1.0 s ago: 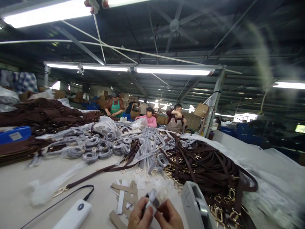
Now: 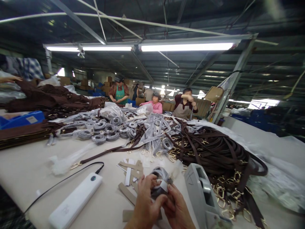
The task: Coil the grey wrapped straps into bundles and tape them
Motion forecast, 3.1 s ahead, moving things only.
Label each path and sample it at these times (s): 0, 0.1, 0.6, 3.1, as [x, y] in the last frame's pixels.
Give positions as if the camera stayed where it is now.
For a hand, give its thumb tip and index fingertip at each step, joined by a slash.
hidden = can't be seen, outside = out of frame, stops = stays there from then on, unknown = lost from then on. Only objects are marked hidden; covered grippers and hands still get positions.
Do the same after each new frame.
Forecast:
grey plastic-wrapped strap: [161, 182] [160, 181] [160, 184] [147, 153]
left hand: [161, 197]/[159, 180] [162, 196]/[160, 182] [156, 185]/[157, 191] [126, 175]/[127, 172]
right hand: [169, 185]/[164, 183] [169, 184]/[163, 183] [166, 187]/[161, 181] [143, 160]/[145, 161]

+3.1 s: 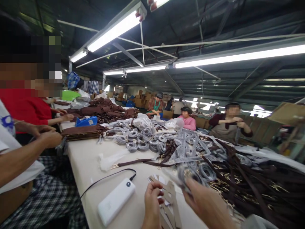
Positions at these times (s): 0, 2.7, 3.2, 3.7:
grey plastic-wrapped strap: hidden [193, 163] [202, 168] [204, 186]
left hand: [162, 192]/[163, 189] [200, 180]/[196, 176] [208, 176]/[205, 174] [203, 201]/[202, 202]

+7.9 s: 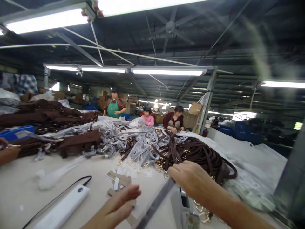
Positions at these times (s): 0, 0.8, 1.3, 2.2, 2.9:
grey plastic-wrapped strap: [157, 202] [160, 177] [162, 170] [167, 163] [140, 151]
right hand: [176, 174]/[175, 181] [176, 162]/[175, 167] [173, 152]/[169, 157] [165, 160]/[166, 164] [147, 152]/[149, 156]

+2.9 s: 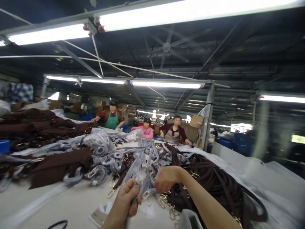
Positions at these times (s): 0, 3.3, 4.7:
grey plastic-wrapped strap: [139, 184] outside outside
left hand: [140, 184]/[139, 188] outside outside

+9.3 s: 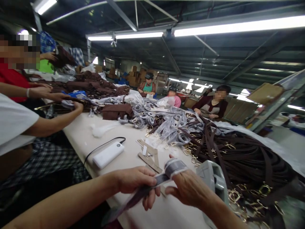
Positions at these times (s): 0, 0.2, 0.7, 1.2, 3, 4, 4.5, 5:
grey plastic-wrapped strap: [171, 170] [165, 169] [169, 175] [189, 148] [177, 159] [153, 180] [155, 176] [172, 168]
left hand: [158, 181]/[159, 195] [142, 181]/[142, 193] [127, 178]/[130, 177] [145, 178]/[144, 182] [150, 180]/[155, 177] [149, 191]/[154, 210] [132, 170]/[128, 146] [166, 167]/[167, 179]

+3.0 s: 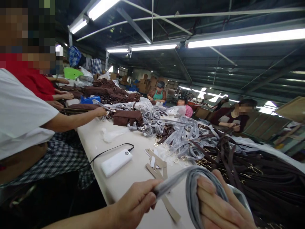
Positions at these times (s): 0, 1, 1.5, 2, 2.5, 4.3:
grey plastic-wrapped strap: [193, 179] [163, 200] [166, 196] [186, 190] [184, 175] [168, 202]
left hand: [162, 200]/[165, 196] [158, 212]/outside [142, 184]/[138, 156] [178, 187]/[179, 201] [183, 191]/[180, 195] [173, 193]/[181, 191]
right hand: [208, 174]/[195, 188] outside/[166, 224] unknown

